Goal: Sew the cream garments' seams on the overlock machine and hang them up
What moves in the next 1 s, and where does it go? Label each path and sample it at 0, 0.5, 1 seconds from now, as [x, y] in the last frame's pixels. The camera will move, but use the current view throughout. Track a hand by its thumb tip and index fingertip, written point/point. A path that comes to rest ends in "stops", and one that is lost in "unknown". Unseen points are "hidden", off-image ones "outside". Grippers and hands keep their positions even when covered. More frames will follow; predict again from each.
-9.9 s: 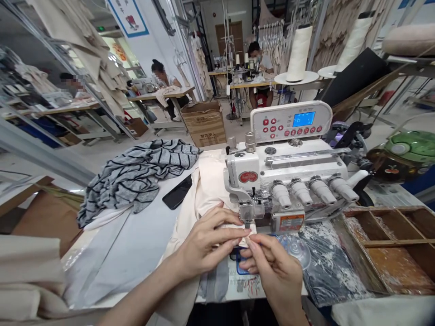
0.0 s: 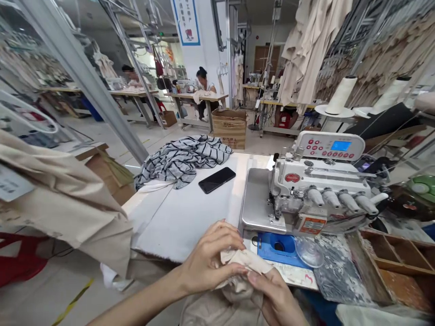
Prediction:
left hand: [248, 271]/[246, 253] [233, 259]/[235, 263] [236, 257]/[238, 260]
right hand: [249, 272]/[241, 262] [244, 268]/[240, 281] [237, 265]/[233, 275]

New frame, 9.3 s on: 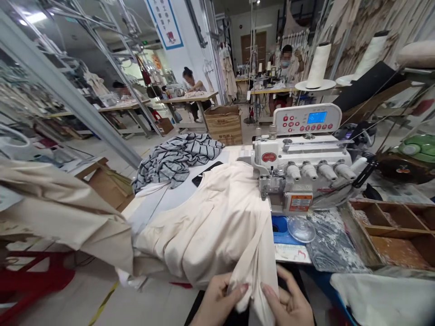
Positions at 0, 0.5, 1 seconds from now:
cream garment: [207, 226] [214, 249] [218, 267]
left hand: [244, 291]/[245, 301] outside outside

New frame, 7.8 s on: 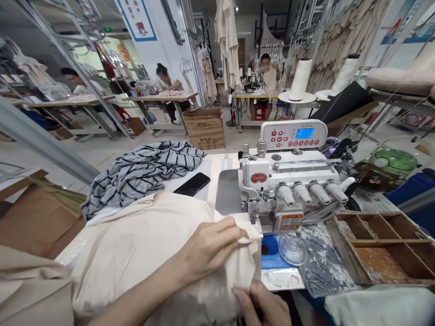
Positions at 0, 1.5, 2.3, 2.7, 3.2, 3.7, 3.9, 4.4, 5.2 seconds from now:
cream garment: [156, 249] [166, 247] [162, 254] stops
small white care label: hidden hidden hidden [224, 265] [241, 302] [243, 292] [244, 291] [247, 296] [257, 241]
left hand: [241, 236]/[248, 243] [234, 246]/[236, 223] unknown
right hand: [243, 278]/[241, 282] [244, 264]/[242, 272] unknown

